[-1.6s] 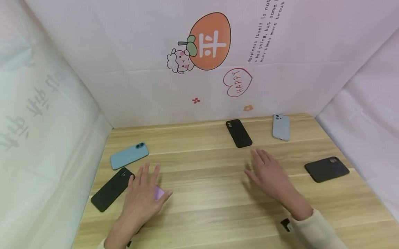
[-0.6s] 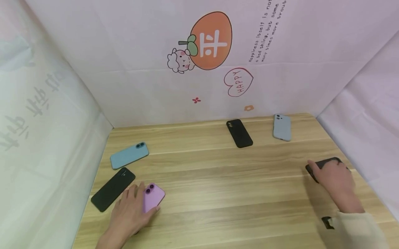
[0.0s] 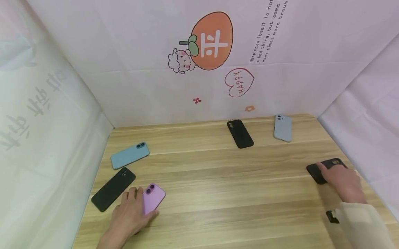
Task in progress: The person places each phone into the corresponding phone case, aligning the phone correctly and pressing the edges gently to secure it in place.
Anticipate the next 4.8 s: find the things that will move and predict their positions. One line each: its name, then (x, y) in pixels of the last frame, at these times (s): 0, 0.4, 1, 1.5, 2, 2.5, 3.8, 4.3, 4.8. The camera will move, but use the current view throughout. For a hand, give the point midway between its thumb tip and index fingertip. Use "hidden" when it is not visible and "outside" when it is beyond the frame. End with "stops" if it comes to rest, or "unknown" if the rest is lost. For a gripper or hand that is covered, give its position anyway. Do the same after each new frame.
purple phone: (151, 201) (151, 201) (151, 200) (148, 202) (149, 204) (147, 196) (184, 183) (190, 183) (191, 195)
black phone case: (325, 169) (326, 168) (327, 169) (325, 164) (323, 161) (321, 158) (253, 151) (219, 163) (198, 171)
left hand: (153, 200) (153, 203) (152, 204) (151, 201) (153, 200) (149, 189) (187, 170) (192, 168) (193, 163)

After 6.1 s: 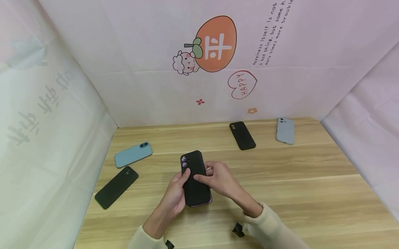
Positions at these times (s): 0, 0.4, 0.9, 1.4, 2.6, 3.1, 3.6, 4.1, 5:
purple phone: (196, 181) (196, 181) (202, 187) (204, 189) (202, 188) (202, 187) (202, 184) (197, 176) (202, 185)
black phone case: (196, 178) (196, 180) (202, 187) (204, 189) (202, 188) (202, 187) (202, 184) (197, 176) (202, 185)
left hand: (196, 166) (198, 168) (206, 173) (208, 175) (206, 174) (207, 174) (203, 173) (196, 167) (194, 169)
right hand: (200, 175) (211, 164) (204, 157) (201, 162) (209, 163) (210, 163) (210, 162) (207, 174) (212, 186)

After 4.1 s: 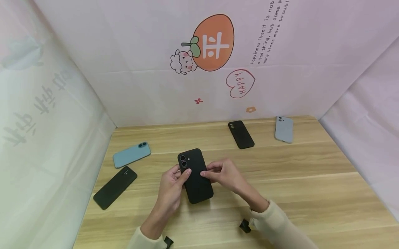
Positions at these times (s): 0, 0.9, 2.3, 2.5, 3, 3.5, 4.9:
purple phone: (196, 176) (201, 184) (198, 176) (198, 176) (198, 177) (199, 176) (194, 171)
black phone case: (196, 176) (201, 184) (198, 176) (198, 176) (198, 177) (199, 176) (194, 171)
left hand: (195, 166) (192, 168) (188, 166) (188, 166) (188, 166) (189, 166) (181, 164)
right hand: (206, 173) (210, 185) (220, 171) (220, 170) (220, 170) (221, 171) (216, 179)

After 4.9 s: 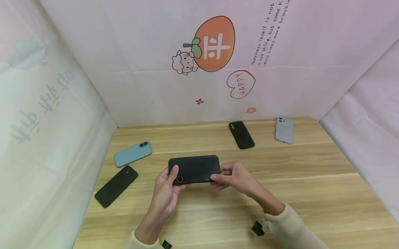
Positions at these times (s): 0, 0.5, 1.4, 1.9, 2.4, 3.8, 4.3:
purple phone: (195, 170) (195, 170) (197, 173) (200, 180) (206, 194) (201, 189) (201, 190)
black phone case: (195, 170) (195, 170) (197, 173) (200, 180) (206, 194) (201, 189) (201, 190)
left hand: (182, 163) (183, 163) (186, 164) (192, 168) (202, 179) (195, 186) (196, 187)
right hand: (216, 179) (217, 180) (222, 182) (216, 178) (213, 187) stops

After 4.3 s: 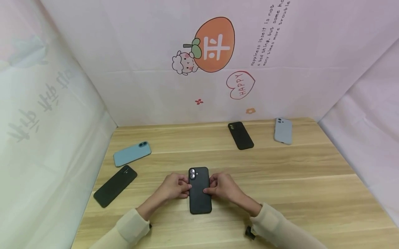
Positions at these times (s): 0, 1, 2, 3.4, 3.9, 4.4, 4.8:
black phone case: (241, 136) (241, 136) (241, 136) (238, 134) (241, 140) (242, 142) (245, 146)
left hand: (195, 187) (195, 186) (177, 180) (123, 181) (122, 182) (125, 185) (125, 182)
right hand: (210, 189) (210, 188) (224, 169) (245, 135) (246, 141) (247, 138) (249, 143)

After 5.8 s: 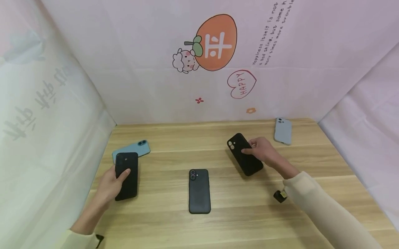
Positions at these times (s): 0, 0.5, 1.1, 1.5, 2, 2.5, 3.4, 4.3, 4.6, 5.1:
black phone: (127, 176) (151, 177) (177, 180) (185, 182) (187, 186) (195, 199) (196, 205) (202, 193) stops
black phone case: (245, 154) (232, 160) (214, 167) (207, 167) (201, 166) (194, 169) (194, 176) (202, 186) (202, 188) (201, 190)
left hand: (132, 166) (155, 166) (183, 169) (191, 169) (189, 163) (193, 162) (197, 169) (207, 178) (207, 180) (208, 182)
right hand: (252, 151) (237, 159) (215, 163) (209, 161) (204, 160) (196, 163) (208, 155) (204, 160) (203, 161) (202, 164)

